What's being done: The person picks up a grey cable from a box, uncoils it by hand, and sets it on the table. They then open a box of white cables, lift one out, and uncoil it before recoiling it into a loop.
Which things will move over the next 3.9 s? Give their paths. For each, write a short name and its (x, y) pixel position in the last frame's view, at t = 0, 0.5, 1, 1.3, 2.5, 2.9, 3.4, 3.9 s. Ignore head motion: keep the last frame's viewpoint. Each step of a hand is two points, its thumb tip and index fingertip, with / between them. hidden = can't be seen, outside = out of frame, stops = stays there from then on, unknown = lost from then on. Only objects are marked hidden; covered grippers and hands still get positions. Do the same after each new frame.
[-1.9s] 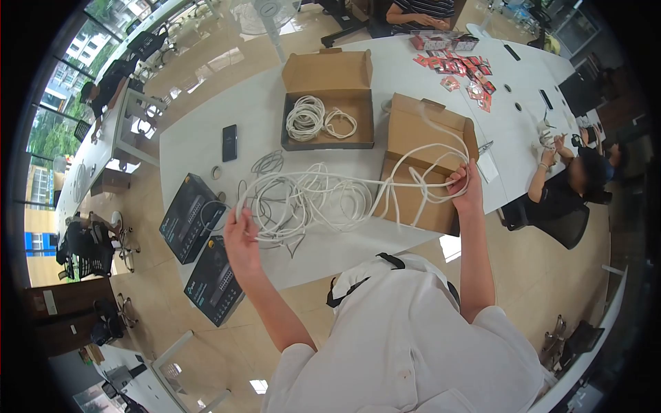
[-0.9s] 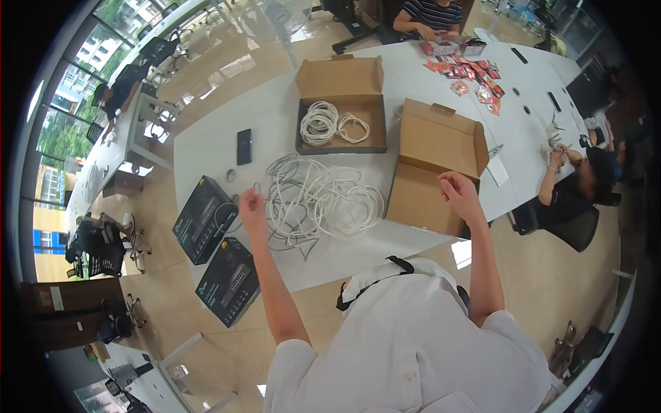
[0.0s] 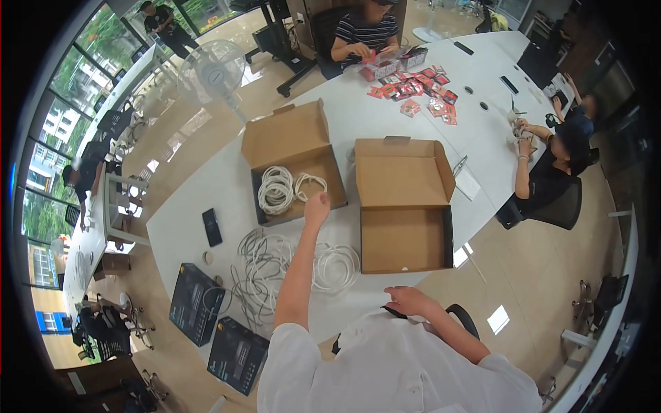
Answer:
short white network cable: (311, 187) (313, 187) (362, 204) (385, 237) (422, 247) (421, 256) (418, 281) (374, 277)
left hand: (327, 199)/(326, 195) (324, 198)/(320, 197) (328, 194)/(341, 202) (352, 217)/(363, 226) (386, 256)/(403, 269) (384, 282)/(403, 292) (387, 274)/(403, 272) (346, 261)/(360, 261)
right hand: (390, 305)/(387, 292) (388, 265)/(388, 260) (407, 222)/(400, 218) (419, 229)/(408, 226) (423, 267)/(429, 263) (422, 277)/(427, 268) (441, 307)/(441, 303) (432, 313)/(440, 322)

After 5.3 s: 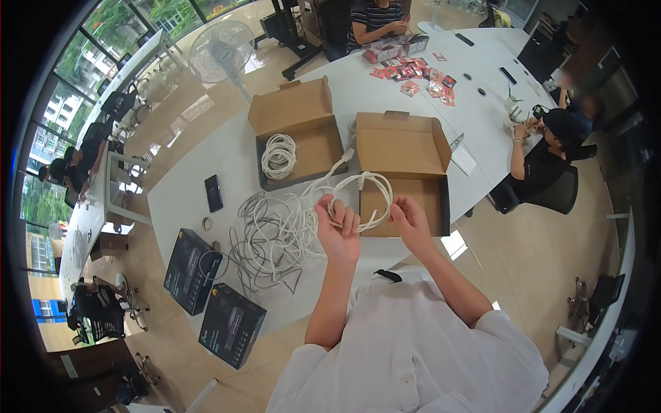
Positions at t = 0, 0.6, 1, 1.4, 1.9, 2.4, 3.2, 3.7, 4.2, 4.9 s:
short white network cable: (362, 199) (380, 192) (392, 196) (406, 198) (410, 203) (383, 208) (396, 219) (400, 238) (376, 205) (375, 205)
left hand: (317, 205)/(332, 198) (344, 204)/(354, 202) (368, 213)/(370, 211) (394, 223)/(393, 218) (394, 225)/(398, 214) (372, 213)/(378, 202) (383, 215)/(392, 211) (377, 210)/(380, 209) (346, 196)/(349, 197) (341, 198)/(339, 198)
right hand: (392, 206)/(388, 204) (413, 189)/(404, 192) (423, 190)/(414, 195) (432, 190)/(424, 195) (439, 192)/(429, 196) (403, 212)/(409, 189) (415, 206)/(407, 194) (401, 238)/(396, 242) (410, 198)/(399, 208) (406, 208)/(394, 201)

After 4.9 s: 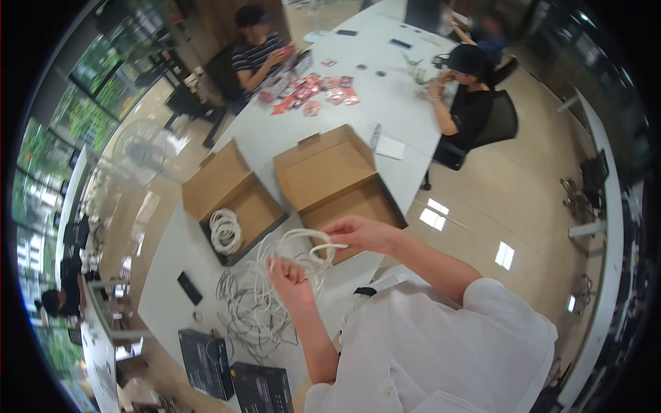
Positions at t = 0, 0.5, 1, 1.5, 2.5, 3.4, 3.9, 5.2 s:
short white network cable: (305, 249) (303, 247) (330, 250) (343, 261) (294, 250) (328, 263) (319, 245) (310, 231)
left hand: (274, 257)/(273, 258) (270, 258)/(274, 252) (302, 252)/(308, 259) (321, 253)/(334, 246) (270, 263)/(275, 265) (302, 252)/(305, 249) (285, 254)/(287, 250) (291, 253)/(283, 246)
right hand: (331, 239)/(319, 237) (334, 245)/(324, 243) (336, 257)/(330, 259) (331, 269)/(343, 265) (338, 228)/(329, 224) (324, 275)/(323, 265) (326, 265)/(329, 260) (334, 237)/(334, 219)

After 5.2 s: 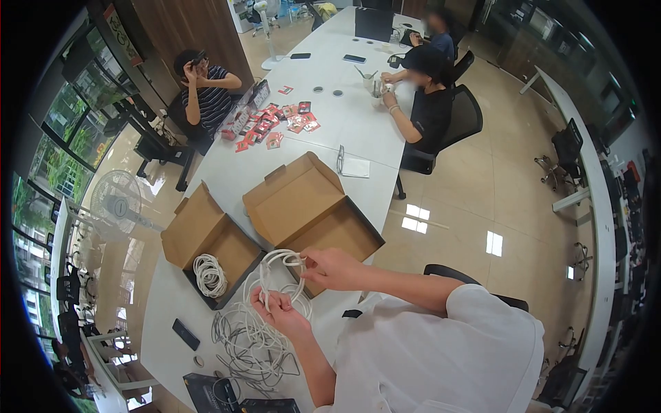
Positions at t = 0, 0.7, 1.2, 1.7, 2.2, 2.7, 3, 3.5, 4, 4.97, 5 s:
short white network cable: (283, 272) (284, 272) (278, 280) (285, 274) (289, 270) (319, 258) (314, 263) (325, 260) (304, 288) (297, 281) (300, 277)
left hand: (269, 295)/(260, 289) (264, 295)/(263, 287) (255, 298)/(255, 290) (259, 296)/(259, 290) (257, 299)/(257, 287) (224, 352)/(223, 347) (238, 357)/(232, 354) (299, 344)/(289, 331) (288, 318)/(288, 314) (279, 287)/(271, 275) (284, 281)/(276, 269)
right hand: (307, 274)/(304, 256) (312, 285)/(312, 279) (311, 295)/(314, 291) (313, 290)/(308, 286) (324, 246)/(317, 244) (366, 175)/(358, 172) (324, 202)/(316, 204) (303, 229)/(292, 234) (292, 282)/(278, 278) (330, 267)/(329, 268) (333, 263)/(333, 265)

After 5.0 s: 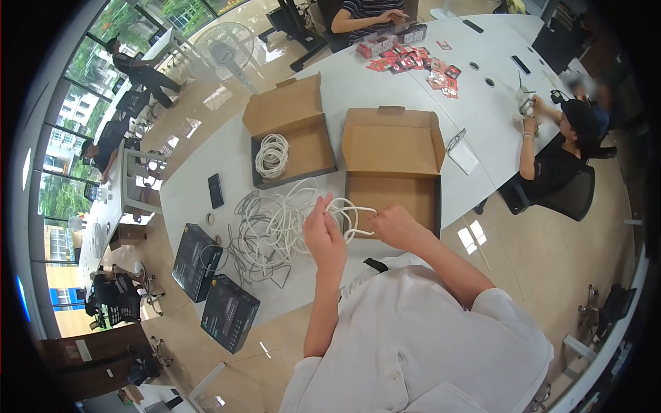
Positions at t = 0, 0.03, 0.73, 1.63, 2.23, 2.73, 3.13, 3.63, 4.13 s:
short white network cable: (346, 217) (351, 215) (421, 199) (394, 205) (322, 215) (279, 230) hidden hidden hidden
left hand: (328, 214)/(329, 199) (336, 213)/(337, 197) (438, 210)/(427, 184) (363, 191)/(368, 196) (240, 291)/(247, 281) (248, 274)/(253, 272) (296, 240)/(300, 236) (284, 170)/(280, 165) (268, 166)/(267, 163)
right hand: (383, 228)/(381, 228) (387, 226)/(386, 228) (422, 219)/(417, 214) (435, 167)/(429, 166) (419, 161)/(412, 160) (396, 176)/(389, 176) (378, 196)/(369, 196) (350, 226)/(343, 225) (374, 209)/(371, 207)

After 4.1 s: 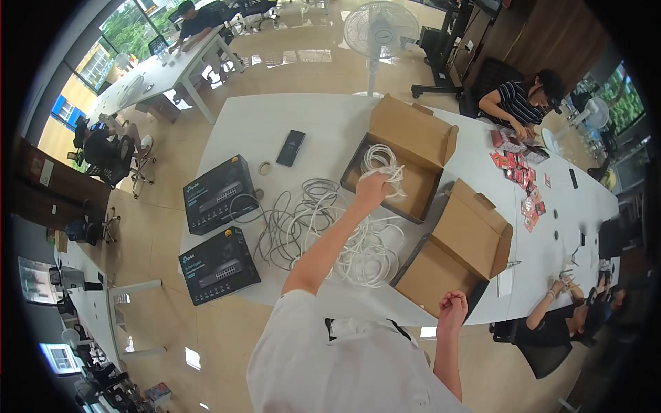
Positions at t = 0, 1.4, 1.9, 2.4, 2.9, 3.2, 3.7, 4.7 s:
large coil of white cable: (383, 178) (414, 285) (416, 305) (417, 325) (420, 324) (420, 321) (430, 319) (437, 320)
left hand: (387, 185)/(387, 180) (395, 291)/(404, 291) (404, 306)/(406, 302) (421, 306)/(424, 298) (430, 303)/(430, 300) (421, 292)/(420, 295) (438, 292)/(438, 298) (443, 303)/(440, 309)
right hand: (453, 296)/(453, 293) (440, 304)/(446, 291) (451, 306)/(458, 297) (440, 324)/(441, 318) (444, 323)/(445, 317) (449, 320)/(450, 315) (473, 303)/(469, 299) (471, 313)/(470, 307)

